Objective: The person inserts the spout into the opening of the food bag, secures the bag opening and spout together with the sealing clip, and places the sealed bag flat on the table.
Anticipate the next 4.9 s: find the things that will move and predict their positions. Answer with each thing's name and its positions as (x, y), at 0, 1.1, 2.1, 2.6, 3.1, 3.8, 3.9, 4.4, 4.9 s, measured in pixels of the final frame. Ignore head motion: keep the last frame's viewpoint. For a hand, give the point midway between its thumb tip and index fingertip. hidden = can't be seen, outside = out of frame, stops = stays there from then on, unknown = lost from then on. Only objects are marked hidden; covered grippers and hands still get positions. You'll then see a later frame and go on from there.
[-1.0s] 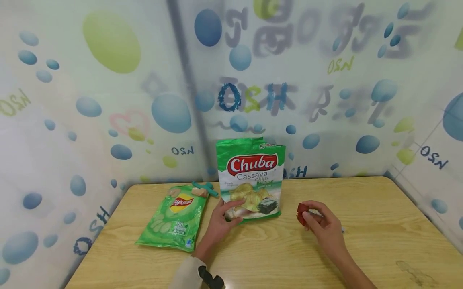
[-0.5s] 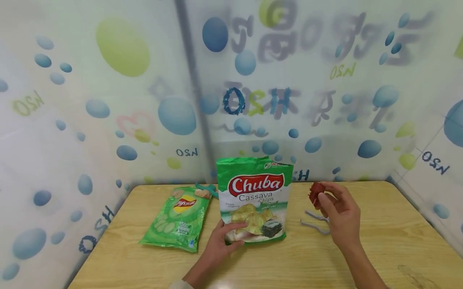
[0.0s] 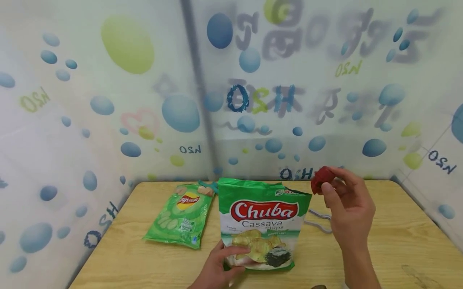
green and white Chuba cassava chips bag: (261, 226) (261, 229) (261, 233) (260, 237) (258, 234) (264, 237) stops
red capped spout: (322, 180) (305, 191) (303, 194) (297, 197) (300, 198) (305, 198) stops
left hand: (244, 258) (243, 261) (244, 263) (244, 262) (236, 246) (233, 195) (234, 191) (230, 188) (234, 192)
right hand: (324, 179) (302, 191) (296, 194) (290, 198) (296, 197) (302, 197) stops

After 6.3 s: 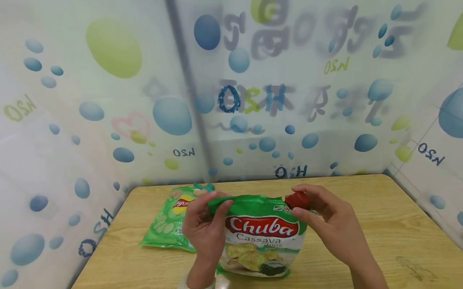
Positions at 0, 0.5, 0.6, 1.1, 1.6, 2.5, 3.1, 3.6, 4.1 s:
green and white Chuba cassava chips bag: (258, 239) (258, 240) (257, 240) (258, 238) (256, 238) (263, 245) stops
red capped spout: (298, 201) (298, 205) (296, 205) (296, 206) (295, 206) (291, 213) (291, 219) (290, 215) (288, 216)
left hand: (219, 198) (219, 197) (218, 195) (217, 194) (215, 192) (279, 211) (277, 222) stops
right hand: (290, 199) (290, 203) (290, 204) (289, 205) (288, 206) (285, 214) (285, 219) stops

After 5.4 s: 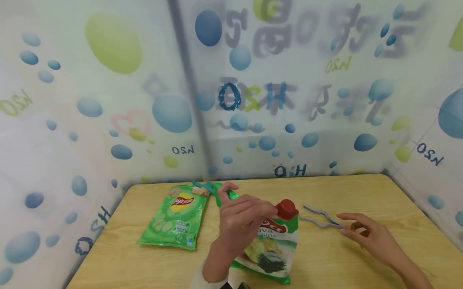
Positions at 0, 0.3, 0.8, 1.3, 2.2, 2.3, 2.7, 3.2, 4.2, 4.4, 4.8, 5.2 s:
pale blue-gray sealing clip: (322, 218) (322, 218) (323, 221) (323, 222) (325, 209) (323, 208) (318, 209) (314, 214) (285, 218) stops
right hand: (337, 222) (340, 229) (335, 231) (336, 233) (342, 220) (342, 218) (340, 215) (338, 217) (310, 215) (308, 215) (302, 210) (304, 211)

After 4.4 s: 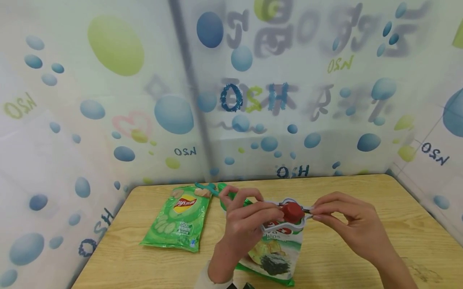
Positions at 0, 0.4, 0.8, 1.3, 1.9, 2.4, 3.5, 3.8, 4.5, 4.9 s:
red capped spout: (292, 213) (293, 213) (292, 213) (292, 214) (291, 225) (290, 219) (286, 222) (279, 224) (279, 218) (279, 218)
pale blue-gray sealing clip: (289, 218) (288, 219) (288, 219) (290, 220) (291, 224) (289, 223) (285, 226) (278, 229) (276, 225) (276, 225)
left hand: (273, 209) (278, 213) (279, 214) (276, 214) (276, 226) (278, 225) (276, 233) (270, 232) (261, 219) (261, 216)
right hand: (312, 215) (306, 211) (307, 211) (303, 207) (309, 220) (309, 218) (304, 221) (300, 223) (299, 224) (298, 227)

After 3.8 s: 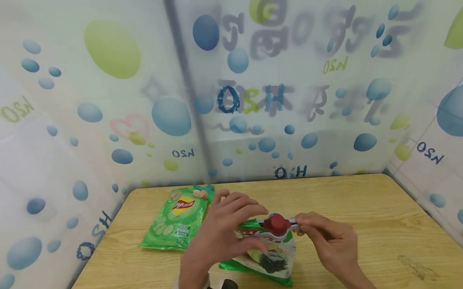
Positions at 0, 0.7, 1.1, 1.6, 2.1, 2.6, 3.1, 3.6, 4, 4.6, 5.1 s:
green and white Chuba cassava chips bag: (263, 254) (258, 247) (258, 246) (255, 248) (255, 248) (253, 247) (254, 247) (254, 245) stops
red capped spout: (276, 224) (275, 218) (276, 218) (279, 222) (278, 223) (278, 222) (277, 223) (279, 222) (279, 222) (282, 220) (283, 216)
pale blue-gray sealing clip: (275, 229) (273, 225) (273, 225) (277, 227) (277, 227) (276, 226) (276, 226) (277, 225) (277, 225) (279, 223) (279, 220)
left hand: (266, 232) (258, 220) (257, 216) (259, 220) (257, 221) (256, 219) (256, 217) (258, 215) (258, 216) (260, 214) (250, 203)
right hand: (297, 223) (296, 224) (295, 227) (287, 229) (285, 230) (284, 229) (283, 230) (284, 227) (284, 228) (288, 226) (288, 224)

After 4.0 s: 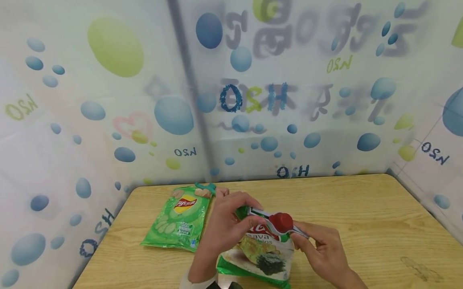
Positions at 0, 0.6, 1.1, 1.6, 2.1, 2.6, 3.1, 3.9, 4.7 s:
green and white Chuba cassava chips bag: (258, 244) (259, 242) (258, 242) (260, 234) (262, 229) (260, 229) (261, 228) (262, 229) (260, 233)
red capped spout: (281, 222) (284, 220) (285, 216) (289, 198) (293, 189) (290, 185) (288, 181) (288, 191) (280, 190)
pale blue-gray sealing clip: (279, 225) (282, 223) (282, 220) (285, 203) (289, 195) (287, 191) (286, 185) (285, 193) (279, 195)
left hand: (260, 215) (263, 214) (253, 202) (239, 188) (236, 192) (237, 193) (240, 194) (243, 204) (239, 226)
right hand: (286, 228) (290, 226) (291, 224) (294, 209) (297, 199) (296, 194) (293, 192) (288, 197) (278, 233)

